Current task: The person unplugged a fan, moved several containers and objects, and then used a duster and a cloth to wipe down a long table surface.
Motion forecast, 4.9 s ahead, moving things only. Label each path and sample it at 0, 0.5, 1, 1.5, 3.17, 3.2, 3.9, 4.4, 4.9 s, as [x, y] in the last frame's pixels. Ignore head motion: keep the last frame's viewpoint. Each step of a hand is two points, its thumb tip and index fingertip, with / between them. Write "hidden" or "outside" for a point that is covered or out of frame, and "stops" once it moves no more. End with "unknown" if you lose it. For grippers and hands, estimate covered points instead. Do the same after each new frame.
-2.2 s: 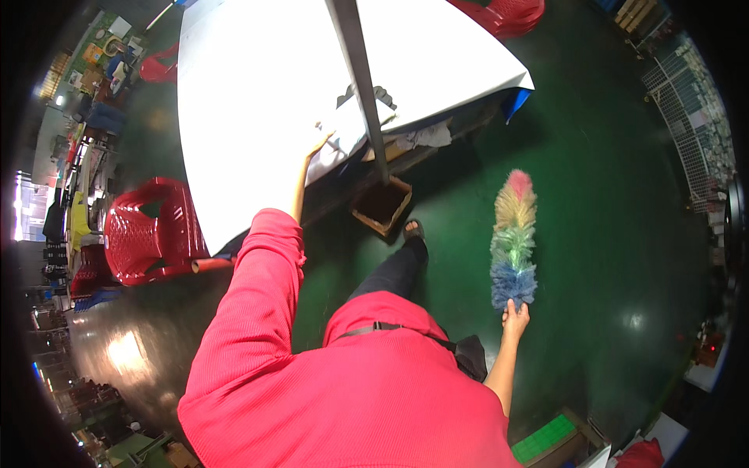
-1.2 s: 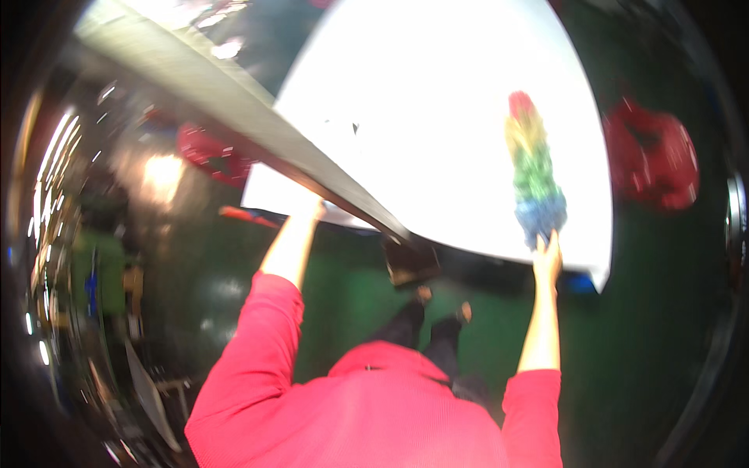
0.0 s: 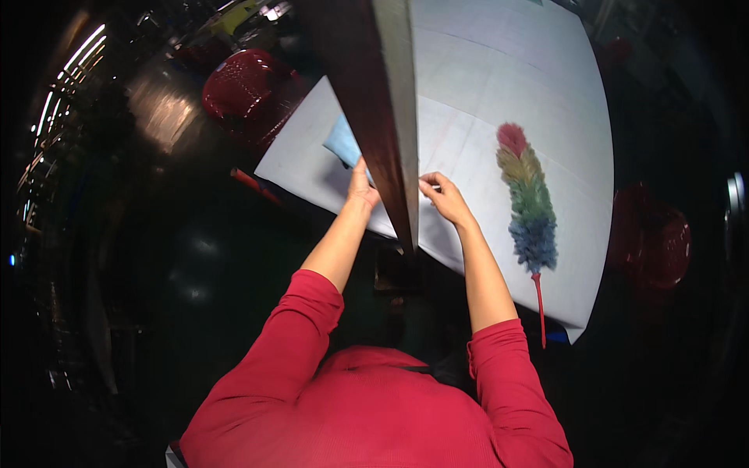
rainbow feather duster: [529, 205] [532, 227] [422, 225] [348, 166] [568, 359] [579, 377] [422, 251] [648, 236] [647, 337]
light blue pouch with black gloves: [346, 143] [296, 304] [298, 372] [315, 383] [290, 356] [289, 357] [339, 359] [373, 356] [295, 268]
thin metal tool: [379, 243] [334, 311] [337, 367] [349, 373] [336, 368] [336, 369] [382, 411] [399, 414] [347, 320]
left hand: [368, 153]/[382, 150] [289, 301]/[300, 294] [295, 373]/[304, 364] [308, 384]/[319, 375] [287, 356]/[301, 347] [286, 356]/[301, 347] [333, 377]/[347, 352] [371, 375]/[379, 351] [305, 271]/[310, 271]
right hand: [431, 187]/[435, 183] [540, 296]/[543, 290] [486, 268]/[486, 265] [418, 174]/[415, 168] [599, 392]/[601, 386] [607, 411]/[609, 404] [507, 315]/[509, 292] [596, 322]/[592, 317] [617, 376]/[609, 378]

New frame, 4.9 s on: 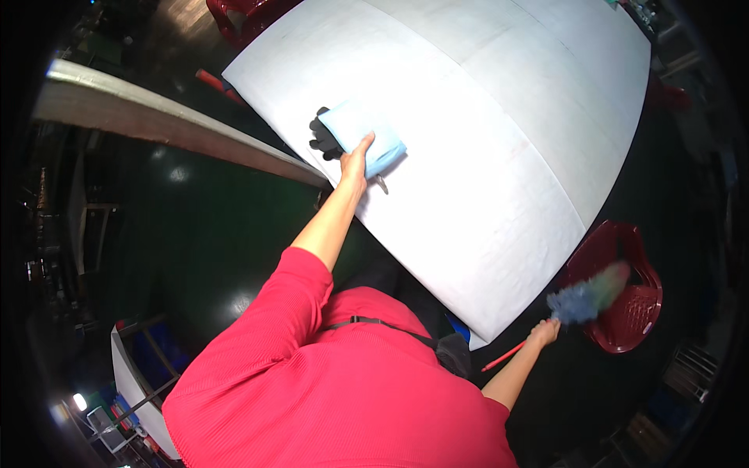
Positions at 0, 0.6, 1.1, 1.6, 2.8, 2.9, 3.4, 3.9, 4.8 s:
rainbow feather duster: [585, 298] [583, 313] [591, 277] [432, 124] [562, 275] [519, 293] [231, 342] [216, 436] [175, 438]
light blue pouch with black gloves: [360, 137] [347, 143] [323, 140] [343, 152] [331, 156] [331, 156] [331, 156] hidden hidden
thin metal tool: [382, 184] [368, 181] [356, 178] hidden hidden hidden hidden hidden hidden
left hand: [369, 139]/[364, 145] [354, 158]/[326, 173] [335, 139]/[314, 156] [355, 145]/[339, 116] [312, 411]/[309, 407] [316, 424]/[317, 421] [257, 411]/[256, 407] [311, 452]/[310, 452] outside
right hand: [555, 322]/[549, 321] [552, 350]/[549, 346] [562, 319]/[561, 313] [477, 194]/[480, 184] [525, 318]/[543, 320] [497, 347]/[518, 344] [265, 353]/[254, 341] [195, 408]/[195, 405] [184, 435]/[183, 435]

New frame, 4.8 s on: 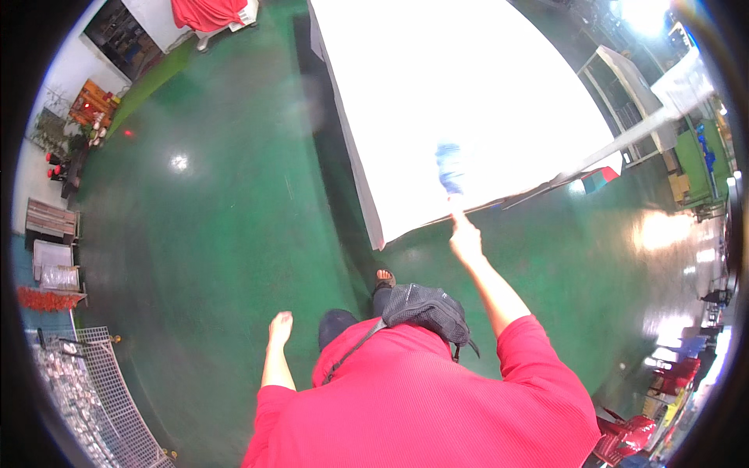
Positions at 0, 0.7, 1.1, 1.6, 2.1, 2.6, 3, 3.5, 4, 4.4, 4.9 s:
rainbow feather duster: [448, 152] [515, 141] [562, 153] [410, 48] [582, 175] [472, 22] [547, 55] outside [484, 14] [359, 15] [462, 81]
left hand: [289, 317]/[289, 314] [247, 148]/[249, 148] [279, 92]/[283, 90] [394, 25]/[403, 21] [434, 60]/[439, 52] [431, 60]/[442, 59] [431, 62]/[443, 58] [420, 58]/[434, 54] [354, 12]/[364, 8] outside [237, 44]/[241, 42]
right hand: [460, 227]/[455, 210] [457, 205]/[468, 200] [520, 165]/[525, 164] [432, 107]/[434, 95] [539, 195]/[542, 198] [476, 62]/[473, 51] [530, 93]/[534, 90] [439, 29]/[439, 26] [464, 46]/[470, 43] [354, 52]/[357, 46] [411, 96]/[423, 103]

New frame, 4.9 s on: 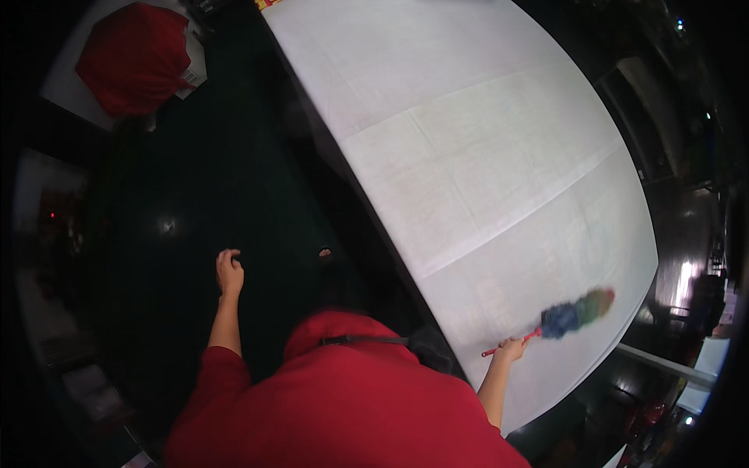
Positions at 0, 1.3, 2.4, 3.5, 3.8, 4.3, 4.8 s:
rainbow feather duster: [571, 316] [392, 39] [252, 49] [500, 18] outside [554, 104] [421, 242]
left hand: [234, 262]/[236, 253] [230, 199]/[233, 200] [258, 3]/[262, 0] [332, 3]/outside [327, 2]/outside [335, 3]/outside [335, 4]/outside
right hand: [523, 338]/[530, 334] [379, 99]/[384, 92] [297, 47]/[297, 45] [510, 51]/[513, 54] [488, 18]/[488, 20] [500, 118]/[509, 121] [385, 195]/[392, 210]

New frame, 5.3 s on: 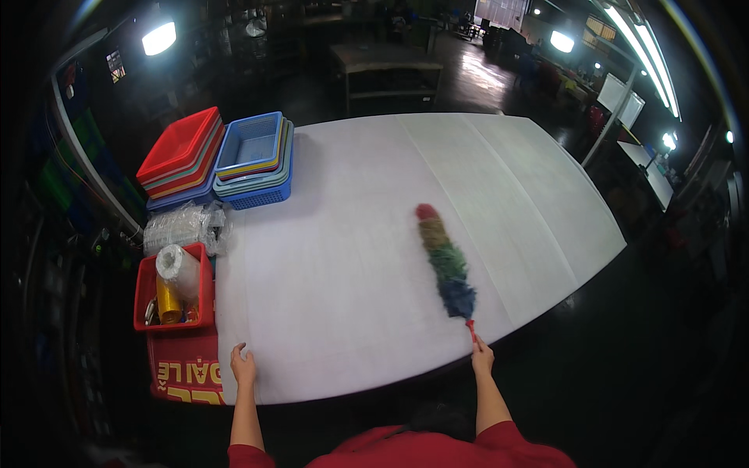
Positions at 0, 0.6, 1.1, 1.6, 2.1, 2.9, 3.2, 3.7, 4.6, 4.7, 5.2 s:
rainbow feather duster: [447, 267] [511, 282] [308, 355] [322, 320] [323, 356] [305, 295] [199, 352] [193, 308] [197, 284] [188, 291] [175, 290]
red basket with plastic rolls and scissors: [173, 288] [173, 288] [173, 288] [173, 288] [171, 289] [152, 394] [138, 422] [143, 444] [134, 436] [133, 437] [129, 431]
left hand: [246, 354]/[238, 345] [238, 418]/[238, 413] [203, 375]/[201, 367] [178, 332]/[192, 346] [187, 314]/[195, 314] [183, 433]/[186, 428] [179, 466]/[179, 461] outside outside outside outside
right hand: [471, 344]/[473, 335] [488, 346]/[490, 338] [431, 384]/[428, 374] [378, 359]/[382, 359] [348, 419]/[359, 413] [312, 344]/[319, 331] [246, 388]/[233, 372] [234, 339]/[224, 327] [225, 305]/[222, 296] [218, 314]/[216, 305] [197, 308]/[197, 300]

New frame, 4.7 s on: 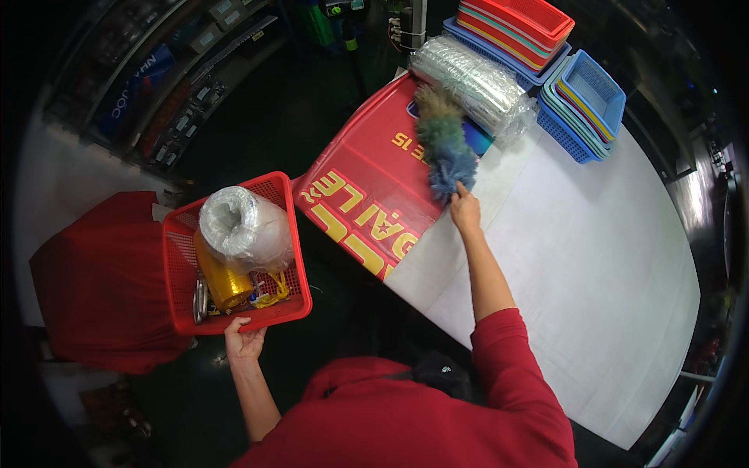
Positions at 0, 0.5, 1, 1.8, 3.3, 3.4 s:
rainbow feather duster: [445, 143] [433, 129] [366, 278] [472, 298] outside outside
red basket with plastic rolls and scissors: [236, 255] [243, 254] [237, 259] [315, 160] [462, 162] [462, 162]
left hand: [246, 316]/[247, 307] [246, 318]/[249, 308] [247, 322]/[246, 312] [308, 213]/[317, 205] [456, 294]/[455, 285] [467, 310]/[468, 300]
right hand: [458, 194]/[460, 182] [445, 170]/[446, 160] [444, 293]/[431, 279] [492, 376]/[495, 360] outside outside

